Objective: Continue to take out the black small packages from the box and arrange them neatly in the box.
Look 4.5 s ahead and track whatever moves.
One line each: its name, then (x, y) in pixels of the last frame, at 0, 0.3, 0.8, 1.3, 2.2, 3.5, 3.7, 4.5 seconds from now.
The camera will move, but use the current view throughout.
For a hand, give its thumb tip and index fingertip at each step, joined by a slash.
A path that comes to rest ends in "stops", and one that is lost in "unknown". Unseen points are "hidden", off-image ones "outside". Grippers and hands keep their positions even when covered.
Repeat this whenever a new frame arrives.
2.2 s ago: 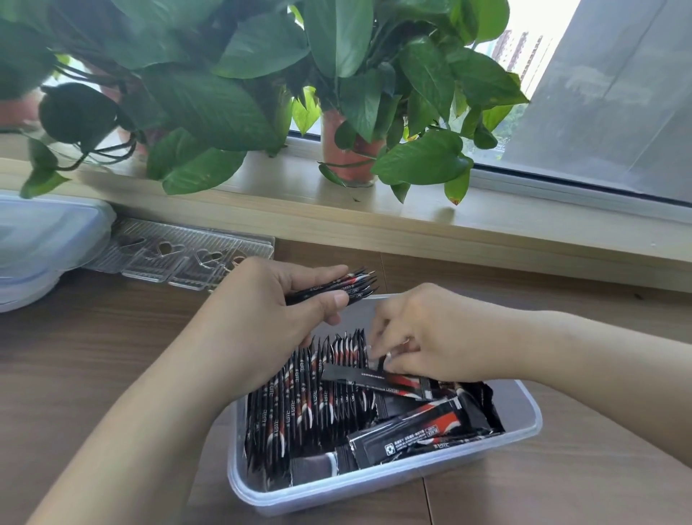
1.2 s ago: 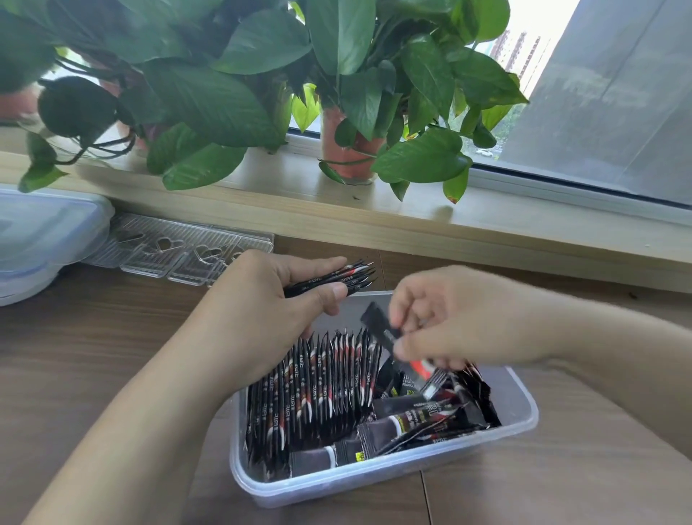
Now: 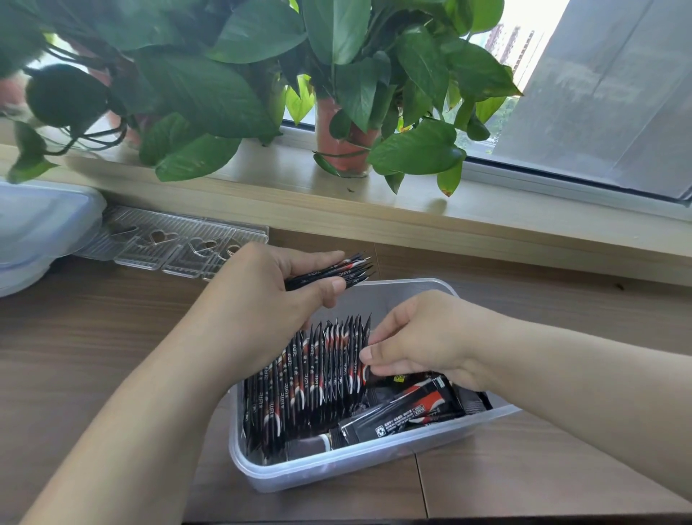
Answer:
bundle of black sachets: (328, 274) (328, 277) (354, 291) (347, 276) (391, 305) (448, 323) stops
left hand: (344, 275)/(353, 268) (348, 276)/(356, 253) (365, 291)/(386, 279) (378, 254)/(372, 272) (391, 261)/(383, 273) (330, 340)/(365, 368) (331, 344)/(374, 370) (329, 365)/(391, 360)
right hand: (361, 361)/(370, 349) (354, 358)/(368, 358) (373, 315)/(358, 253) (377, 283)/(356, 251) (398, 321)/(413, 332) (448, 333)/(501, 352) (449, 333)/(498, 348) (449, 325)/(500, 344)

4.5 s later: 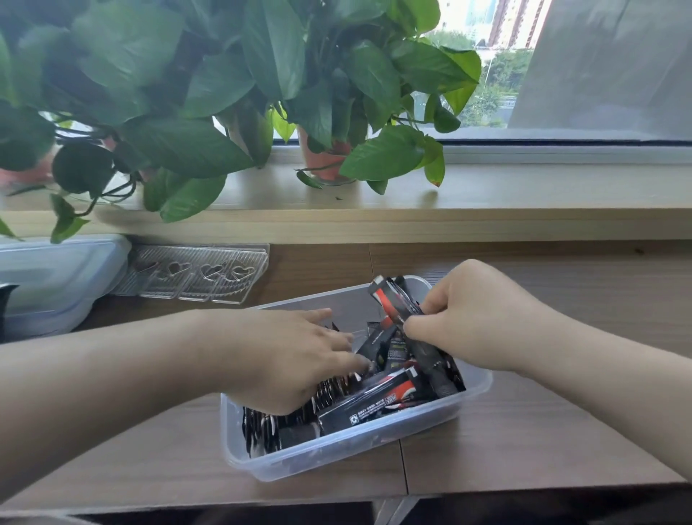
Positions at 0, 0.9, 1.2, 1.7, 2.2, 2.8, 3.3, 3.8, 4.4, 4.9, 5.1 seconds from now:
bundle of black sachets: (411, 323) (355, 354) (347, 353) (351, 357) hidden hidden hidden hidden hidden hidden hidden
left hand: (312, 367)/(373, 356) (298, 378)/(352, 357) (301, 373)/(346, 356) (336, 332)/(356, 325) (332, 331)/(320, 339) (323, 335)/(325, 341) (338, 324)/(351, 332) (315, 376)/(361, 344) (332, 337)/(362, 328) (319, 363)/(368, 355) (319, 363)/(366, 355)
right hand: (411, 321)/(455, 335) (349, 340)/(369, 347) (333, 345)/(377, 357) (355, 331)/(362, 345) (372, 355)/(355, 349) (390, 350)/(389, 380) (359, 375)/(378, 365) (351, 338)/(368, 350) (393, 282)/(385, 288) (417, 330)/(374, 343) (417, 346)/(373, 354)

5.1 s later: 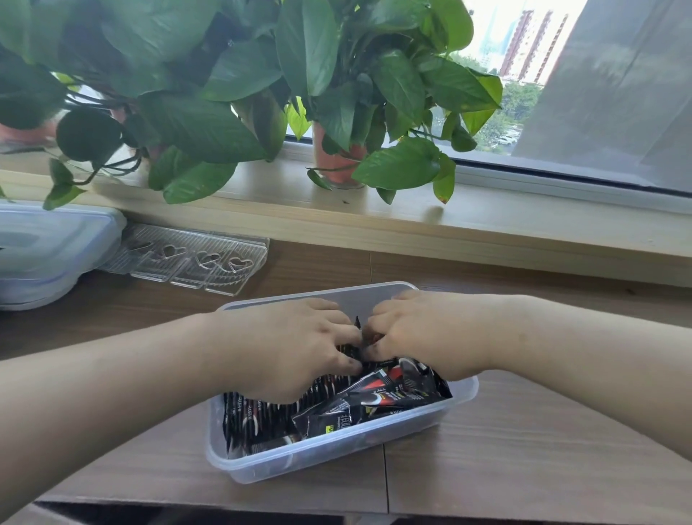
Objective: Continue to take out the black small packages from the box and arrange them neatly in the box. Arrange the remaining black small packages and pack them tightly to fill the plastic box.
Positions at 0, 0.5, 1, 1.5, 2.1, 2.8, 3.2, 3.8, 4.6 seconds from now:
handful of black sachets: (357, 398) (355, 396) (366, 375) (364, 328) (286, 365) (334, 391) stops
small stack of black sachets: (425, 367) (425, 367) (425, 367) (425, 367) (425, 367) (425, 367) (425, 367) (425, 367) (439, 370)
left hand: (312, 367)/(359, 364) (315, 369)/(363, 359) (332, 367)/(376, 356) (315, 265)/(347, 283) (275, 334)/(295, 313) (394, 387)/(396, 331) (395, 351)/(408, 344) (394, 324)/(393, 328) (398, 364)/(410, 365)
right hand: (411, 360)/(365, 364) (419, 364)/(393, 362) (413, 343)/(411, 351) (401, 300)/(407, 305) (312, 361)/(309, 323) (436, 314)/(444, 305) (433, 330)/(442, 318) (442, 331)/(448, 326) (440, 350)/(432, 356)

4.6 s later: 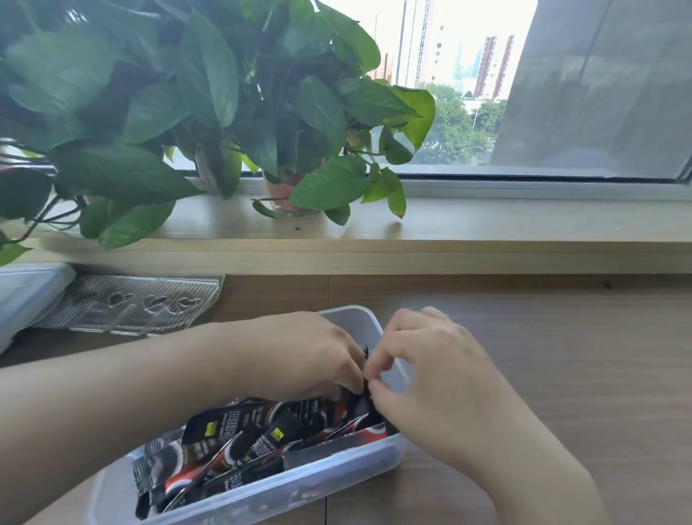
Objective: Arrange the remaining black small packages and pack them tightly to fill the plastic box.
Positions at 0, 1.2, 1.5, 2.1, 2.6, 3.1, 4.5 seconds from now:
small stack of black sachets: (370, 395) (358, 375) (354, 369) (352, 386) stops
left hand: (342, 393)/(357, 393) (308, 375)/(323, 402) (296, 379)/(319, 404) (335, 371)/(346, 372) (364, 361)/(371, 354) (344, 369)/(372, 359) (350, 370)/(360, 348)
right hand: (372, 373)/(363, 380) (357, 375)/(378, 398) (364, 380)/(383, 404) (417, 341)/(386, 364) (410, 348)/(383, 371) (415, 351)/(389, 375) (410, 360)/(381, 385)

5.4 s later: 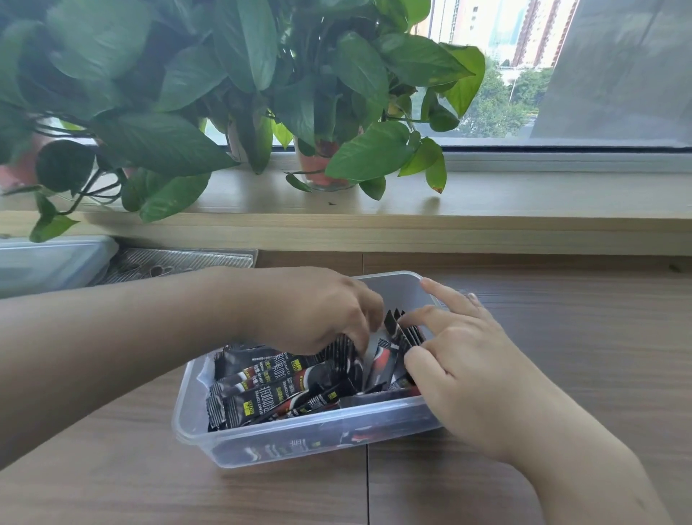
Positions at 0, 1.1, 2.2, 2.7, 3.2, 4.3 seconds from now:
small stack of black sachets: (396, 349) (396, 349) (396, 349) (387, 348) (368, 343) (374, 339)
left hand: (330, 314)/(367, 349) (357, 323)/(360, 329) (378, 328)/(376, 351) (343, 351)/(371, 349) (311, 347)/(358, 356) (319, 312)/(368, 331)
right hand: (412, 344)/(425, 418) (449, 314)/(403, 350) (458, 301)/(463, 335) (392, 318)/(402, 342) (381, 352)/(395, 345) (378, 335)/(390, 341)

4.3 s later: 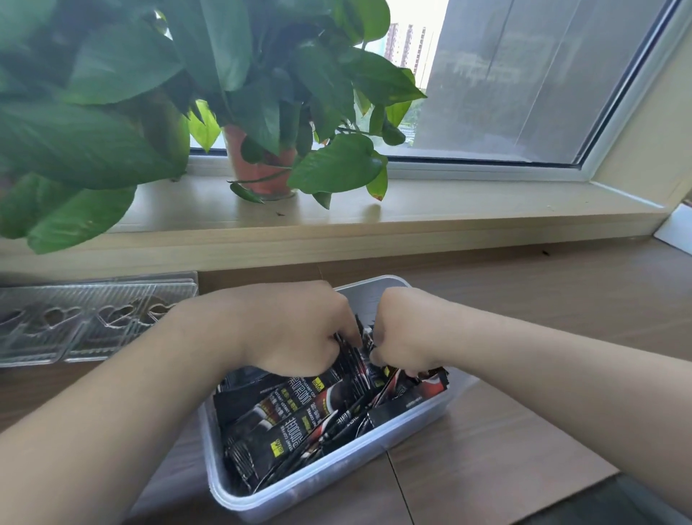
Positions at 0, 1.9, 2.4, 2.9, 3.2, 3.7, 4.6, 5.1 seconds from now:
small stack of black sachets: (371, 352) hidden hidden (367, 337) (365, 338) (362, 326) (363, 322) (354, 334)
left hand: (323, 336)/(363, 345) (341, 342)/(386, 346) (335, 334)/(376, 352) (328, 334)/(375, 354) (327, 336)/(374, 356) (316, 337)/(366, 362) (303, 333)/(367, 354) (316, 335)/(365, 352)

